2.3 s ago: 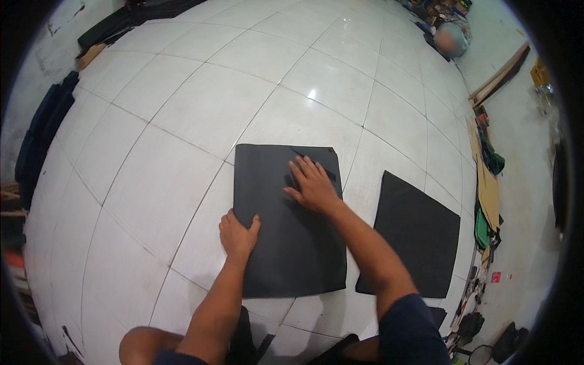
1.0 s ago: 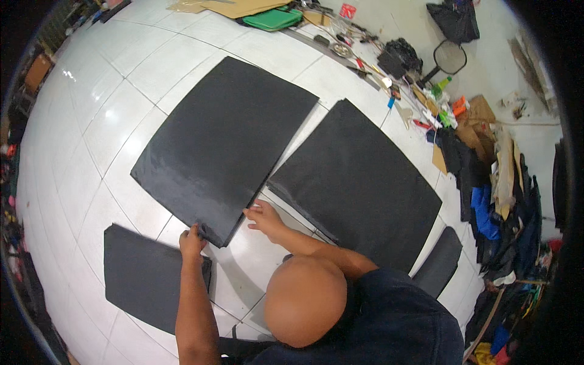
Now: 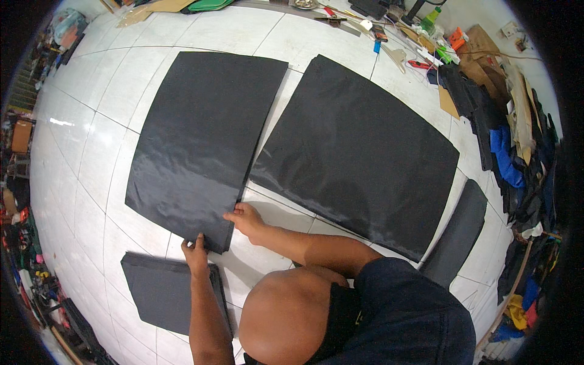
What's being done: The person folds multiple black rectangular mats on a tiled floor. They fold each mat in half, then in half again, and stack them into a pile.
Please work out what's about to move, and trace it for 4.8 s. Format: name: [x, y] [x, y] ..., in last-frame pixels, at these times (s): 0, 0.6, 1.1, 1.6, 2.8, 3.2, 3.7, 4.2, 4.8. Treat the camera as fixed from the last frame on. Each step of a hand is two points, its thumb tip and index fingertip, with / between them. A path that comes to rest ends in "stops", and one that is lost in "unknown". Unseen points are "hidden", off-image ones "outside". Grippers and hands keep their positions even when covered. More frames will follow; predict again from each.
black rectangular mat: [205, 146] [201, 133] [199, 95] [214, 99] [148, 90] [136, 317] [178, 295] [182, 293] [160, 292]
left hand: [200, 234]/[190, 237] [163, 233]/[175, 227] [129, 124]/[118, 125] [198, 123]/[188, 138] [204, 345]/[205, 341] [176, 338]/[180, 318] [193, 322]/[195, 314] [195, 326]/[193, 328] [193, 229]/[184, 239]
right hand: [221, 218]/[228, 211] [194, 207]/[196, 200] [212, 141]/[225, 119] [259, 107]/[269, 113] [130, 62]/[139, 55] [87, 309]/[94, 294] [175, 271]/[178, 247] [169, 253]/[162, 236] [221, 198]/[209, 169]

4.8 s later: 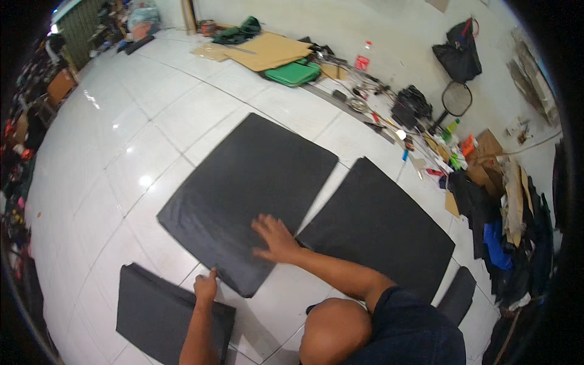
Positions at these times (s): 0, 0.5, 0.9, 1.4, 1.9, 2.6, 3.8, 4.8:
black rectangular mat: [248, 196] [249, 197] [249, 194] [235, 196] [231, 200] [234, 200] [240, 199] [272, 159]
left hand: [216, 270]/[199, 276] [212, 264]/[209, 267] [204, 259]/[202, 257] [192, 259]/[200, 263] [197, 257]/[206, 259] [201, 255]/[204, 258] [194, 263]/[193, 262] [303, 167]/[279, 170]
right hand: [258, 252]/[256, 224] [292, 205]/[309, 205] [293, 202]/[305, 204] [258, 285]/[242, 270] [234, 265]/[220, 257] [239, 271]/[222, 257] [308, 159]/[319, 154] [325, 182]/[336, 172]

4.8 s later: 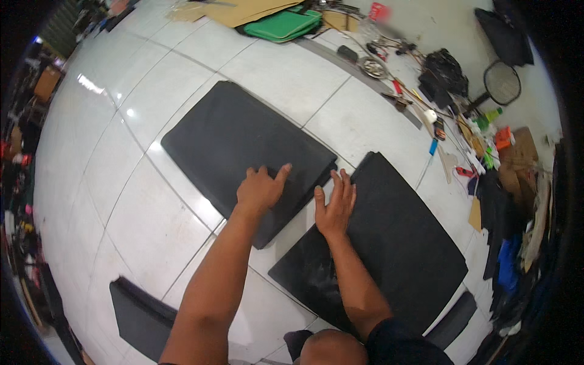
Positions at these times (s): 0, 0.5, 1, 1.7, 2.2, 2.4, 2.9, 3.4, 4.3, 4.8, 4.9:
black rectangular mat: [246, 153] [245, 158] [215, 216] [191, 221] [117, 364] [133, 354] [162, 332] [163, 333] [166, 330] [164, 333] [163, 333]
left hand: [286, 170]/[257, 167] [235, 192]/[232, 199] [209, 253]/[209, 249] [179, 332]/[178, 320] outside/[167, 358] outside [186, 362]/[186, 354] [180, 364]/[184, 359] [181, 361]/[189, 351] [178, 364]/[185, 352] [177, 363]/[184, 351]
right hand: [317, 189]/[335, 172] [323, 180]/[341, 163] [258, 222]/[268, 199] [188, 221]/[188, 206] [69, 343]/[73, 332] [104, 317]/[112, 310] [163, 318]/[154, 289] [161, 314]/[173, 283] [170, 314]/[195, 301] [158, 318]/[177, 319] [156, 321]/[178, 320]

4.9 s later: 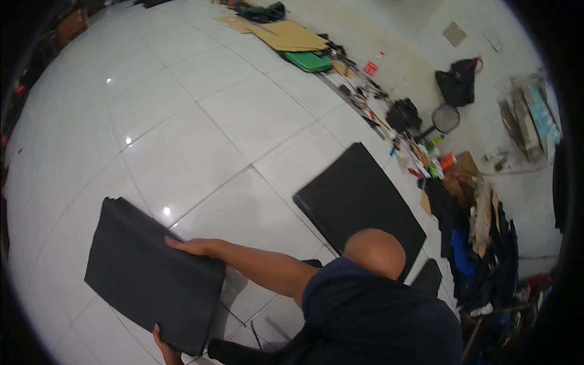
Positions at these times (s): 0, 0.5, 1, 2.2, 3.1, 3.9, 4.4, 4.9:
black rectangular mat: [153, 276] [154, 276] [156, 277] [240, 333] hidden hidden hidden hidden
left hand: [156, 325]/[164, 315] [155, 328]/[162, 318] [157, 327]/[166, 318] outside/[253, 364] unknown
right hand: [168, 239]/[178, 259] [170, 245]/[181, 257] [172, 242]/[184, 255] [274, 287]/[295, 286] unknown

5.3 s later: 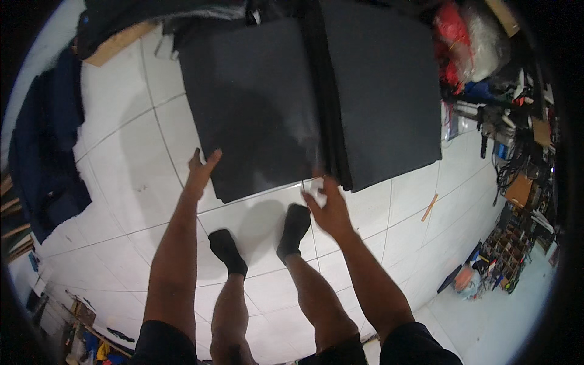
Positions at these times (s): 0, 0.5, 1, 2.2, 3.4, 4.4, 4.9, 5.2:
left hand: [220, 153]/[197, 151] [200, 346]/[197, 338] outside/[318, 360] outside outside outside outside outside
right hand: [306, 195]/[317, 176] [354, 310]/[362, 298] [314, 263]/[320, 231] outside/[163, 359] outside outside outside outside

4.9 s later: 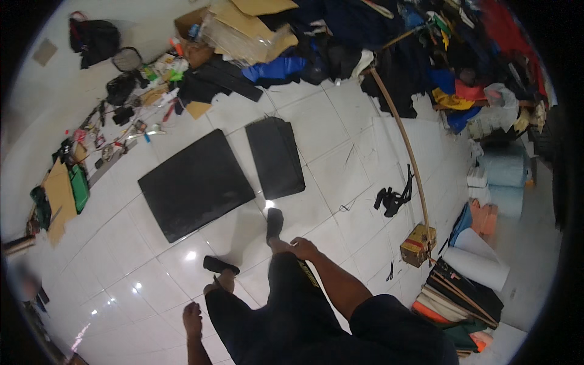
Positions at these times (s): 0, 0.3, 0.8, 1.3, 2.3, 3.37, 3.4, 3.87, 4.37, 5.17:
black creased mat: [275, 157] [275, 157] [275, 155] [273, 156] [275, 156] [260, 165] [260, 165] [257, 165] [258, 164] [292, 158]
left hand: [197, 304]/[195, 303] [243, 281]/[238, 280] [264, 200]/[254, 197] [265, 186]/[254, 183] [264, 183]/[254, 182] [228, 181]/[219, 182] [228, 181]/[219, 183] [228, 181]/[218, 184] [229, 182]/[218, 184] [275, 183]/[267, 185]
right hand: [285, 246]/[291, 245] [305, 227]/[308, 226] [289, 179]/[298, 172] [288, 172]/[300, 168] [284, 172]/[292, 170] [291, 176]/[301, 176] [291, 175]/[301, 176] [295, 170]/[302, 174] [293, 172]/[299, 173] [326, 157]/[330, 155]

